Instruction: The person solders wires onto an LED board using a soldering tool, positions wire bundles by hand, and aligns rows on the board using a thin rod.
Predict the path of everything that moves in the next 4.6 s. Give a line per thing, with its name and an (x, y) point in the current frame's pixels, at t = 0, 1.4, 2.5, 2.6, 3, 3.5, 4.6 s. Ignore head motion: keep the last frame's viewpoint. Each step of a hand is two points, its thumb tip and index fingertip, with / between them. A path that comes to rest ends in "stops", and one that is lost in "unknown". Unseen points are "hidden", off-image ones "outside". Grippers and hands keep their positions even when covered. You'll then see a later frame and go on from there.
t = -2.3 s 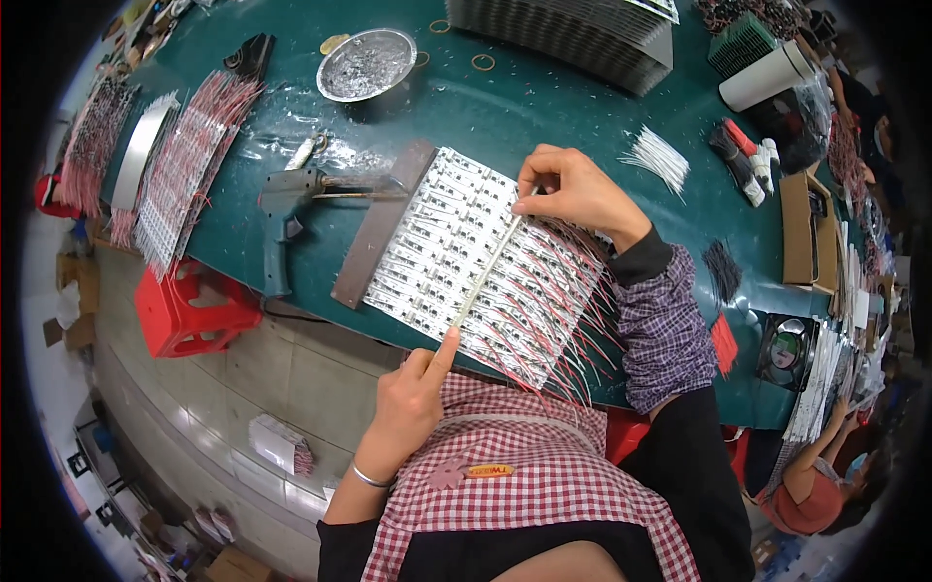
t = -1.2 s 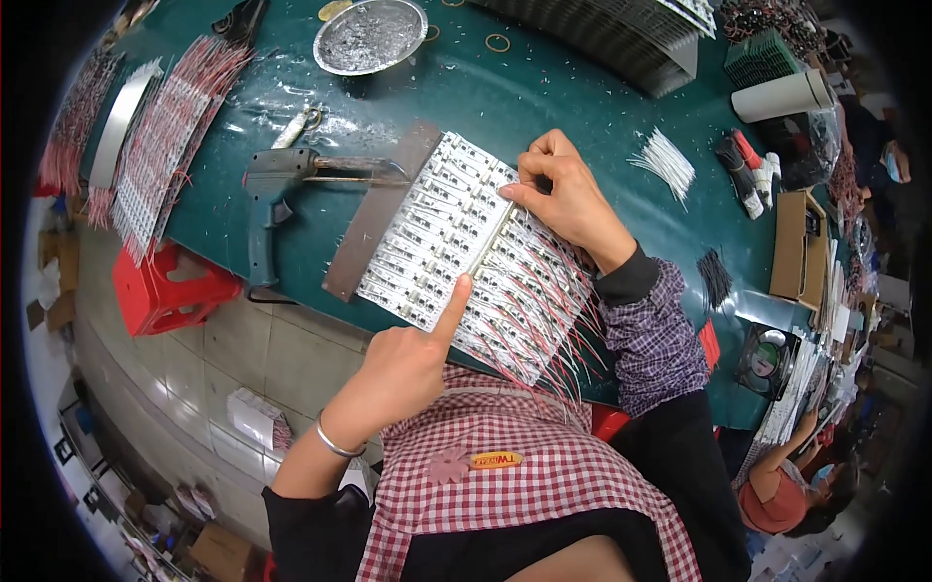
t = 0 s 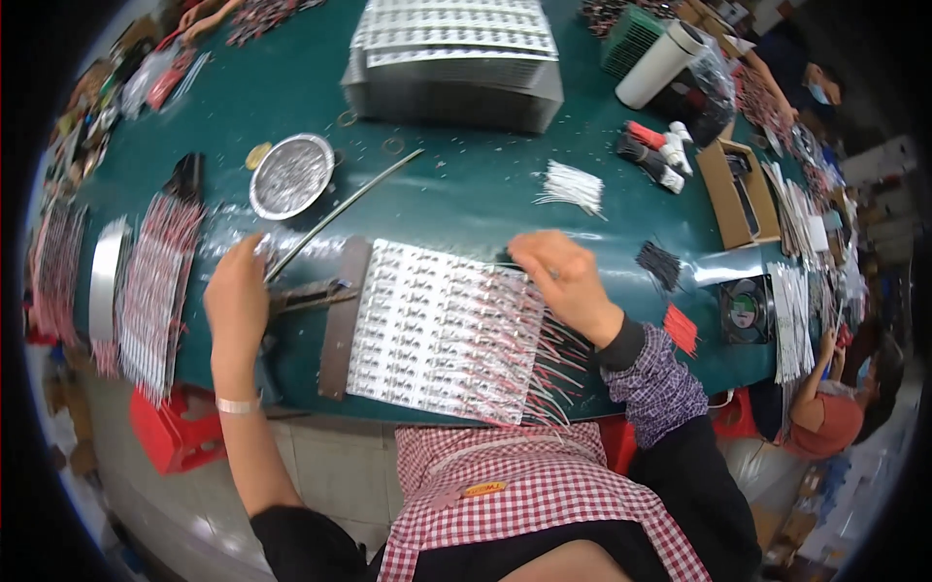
dark green soldering gun: (277, 306) (217, 376) (248, 371) (244, 373) (289, 373) (289, 371) (309, 355)
small bunch of white wires: hidden hidden (547, 206) (548, 200) (570, 193) hidden hidden
left hand: (256, 259)/(257, 236) (253, 403)/(231, 370) (296, 410)/(270, 365) (296, 410)/(270, 363) (328, 411)/(301, 365) (327, 412)/(301, 364) (346, 398)/(317, 350)
right hand: (523, 261)/(517, 249) (580, 198)/(573, 190) (560, 209)/(557, 202) (563, 201)/(559, 193) (587, 206)/(585, 204) (551, 206)/(552, 205) (544, 201)/(536, 192)

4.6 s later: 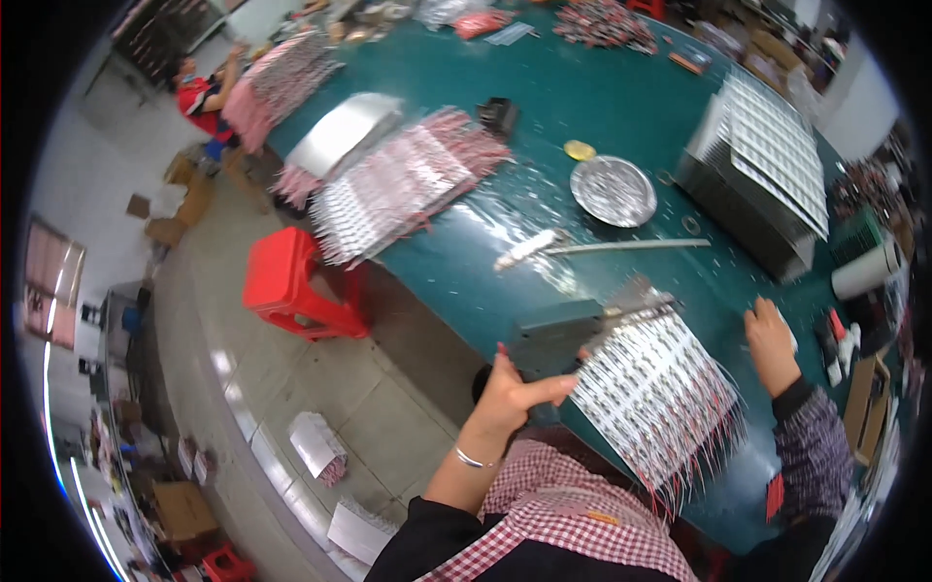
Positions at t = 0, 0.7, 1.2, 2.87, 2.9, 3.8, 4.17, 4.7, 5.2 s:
dark green soldering gun: (565, 332) (540, 329) (582, 342) (607, 362) (607, 362) (598, 365) (586, 362) (588, 368) (611, 367)
left hand: (572, 385)/(568, 333) (555, 381)/(550, 323) (595, 371)/(582, 349) (619, 394)/(611, 378) (620, 393)/(611, 378) (610, 396)/(603, 380) (598, 393)/(590, 367) (596, 398)/(591, 369) (613, 398)/(612, 373)
right hand: (754, 332)/(753, 321) (737, 332)/(737, 327) (697, 342)/(691, 331) (695, 355)/(694, 337) stops

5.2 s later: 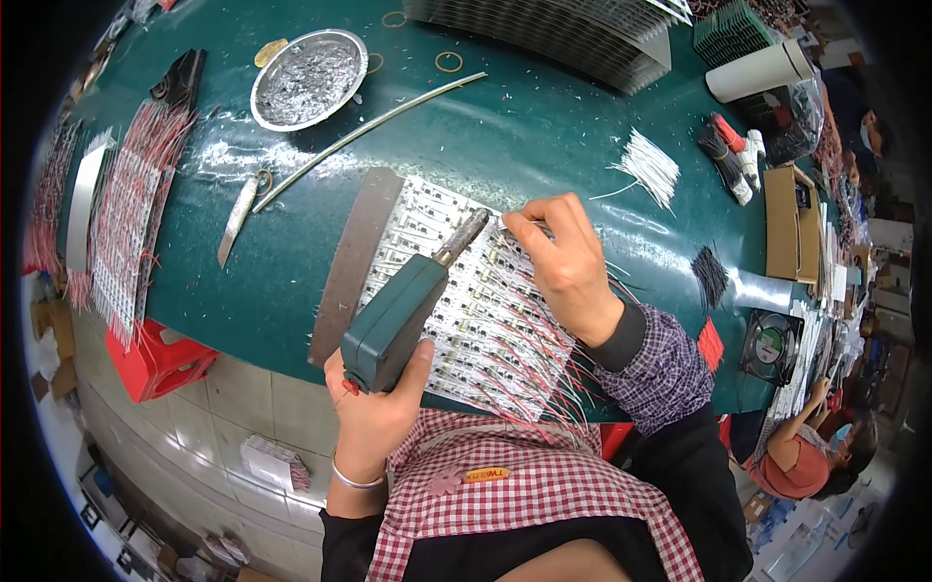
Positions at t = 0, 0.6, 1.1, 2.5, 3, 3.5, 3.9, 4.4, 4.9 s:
dark green soldering gun: (400, 311) (85, 406) (344, 314) (372, 323) (376, 333) (387, 333) (387, 338) (352, 343) (352, 343)
small bunch of white wires: (499, 217) (498, 216) (500, 215) (494, 216) (490, 232) (486, 233) (485, 233) (486, 238) (486, 242)
left hand: (423, 349)/(404, 320) (138, 322)/(105, 305) (389, 347)/(359, 307) (400, 354)/(381, 323) (402, 365)/(377, 330) (415, 364)/(402, 354) (416, 365)/(402, 358) (391, 371)/(375, 346) (383, 370)/(366, 342)
right hand: (531, 241)/(513, 217) (526, 240)/(510, 219) (529, 242)/(513, 221) (526, 246)/(510, 220) (526, 255)/(503, 232) (523, 256)/(502, 233) (522, 256)/(501, 233) (513, 263)/(492, 236) (516, 275)/(493, 248)

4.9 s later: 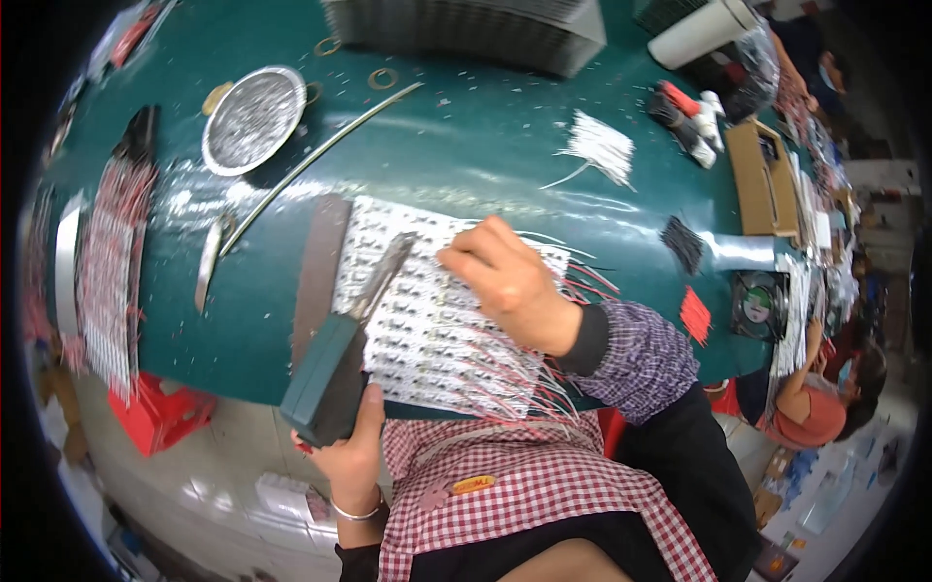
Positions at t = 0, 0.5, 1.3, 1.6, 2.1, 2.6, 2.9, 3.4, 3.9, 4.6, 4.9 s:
dark green soldering gun: (329, 368) (352, 370) (358, 373) (357, 376) (347, 385) (355, 393) (362, 390) (348, 399) (347, 405) (361, 407) (350, 413)
small bunch of white wires: (440, 251) (441, 255) (439, 257) (439, 256) (443, 261) (437, 272) (436, 272) (435, 272) (434, 286) stops
left hand: (363, 390)/(342, 365) (379, 395)/(354, 368) (389, 396)/(374, 390) (392, 399)/(377, 394) (383, 403)/(365, 392) (386, 411)/(375, 407) (388, 411)/(373, 405) (385, 419)/(369, 411) (380, 421)/(366, 414) (385, 426)/(369, 416) (384, 430)/(372, 421)
right hand: (475, 277)/(447, 255) (482, 271)/(451, 252) (475, 270)/(452, 253) (483, 269)/(449, 254) (478, 277)/(452, 259) (475, 288)/(448, 270) (474, 289)/(447, 268) (470, 290)/(447, 269) (473, 299)/(445, 284) stops

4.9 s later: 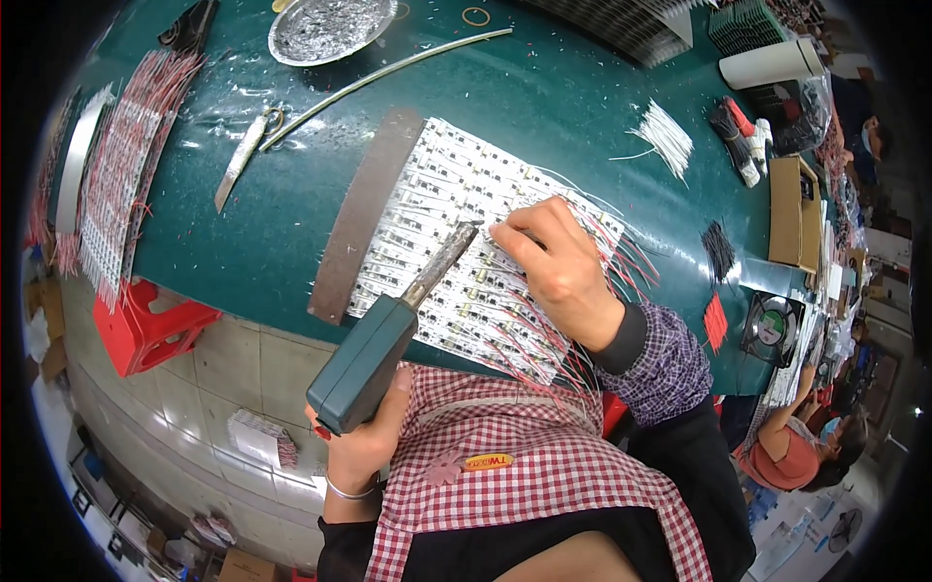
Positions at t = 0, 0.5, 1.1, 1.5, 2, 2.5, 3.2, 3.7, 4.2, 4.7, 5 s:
dark green soldering gun: (368, 351) (364, 353) (374, 357) (372, 363) (360, 368) (370, 370) (360, 374) (366, 379) (375, 378) (360, 382) (361, 383)
small bunch of white wires: (489, 230) (486, 245) (481, 245) (481, 245) (480, 257) (476, 257) (478, 257) (473, 270) stops
left hand: (403, 376)/(391, 364) (395, 376)/(382, 360) (398, 383)/(387, 369) (399, 386)/(386, 373) (393, 390)/(380, 375) (395, 394)/(382, 381) (393, 399)/(380, 384) (392, 401)/(381, 393) (398, 404)/(385, 387) (388, 408)/(374, 384) (390, 405)/(379, 395)
right hand: (523, 253)/(503, 229) (525, 266)/(499, 245) (517, 267)/(497, 244) (523, 268)/(493, 244) (520, 279)/(494, 257) (520, 275)/(486, 259) (511, 279)/(492, 256) (512, 287)/(483, 268) stops

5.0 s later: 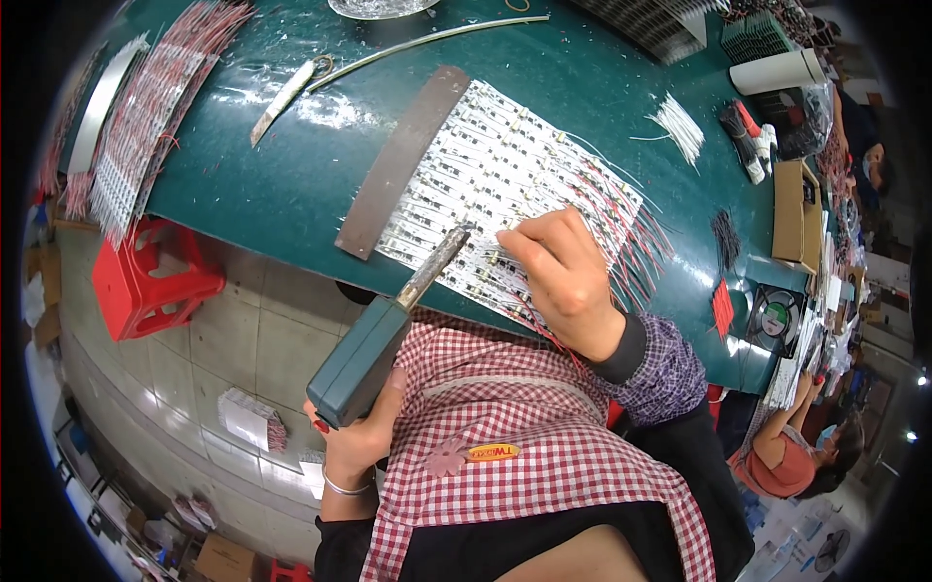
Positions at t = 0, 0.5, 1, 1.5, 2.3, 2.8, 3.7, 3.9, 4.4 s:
dark green soldering gun: (367, 349) (382, 340) (376, 341) (370, 342) (379, 348) (363, 355) (375, 361) (375, 361) (362, 368)
small bunch of white wires: (495, 236) (496, 230) (496, 229) (499, 228) (488, 244) (488, 242) (482, 254) stops
right hand: (530, 261)/(512, 234) (534, 255)/(509, 232) (530, 255)/(508, 228) (534, 252)/(511, 226) (528, 264)/(497, 244) (521, 266)/(503, 245) (519, 276)/(495, 255) stops

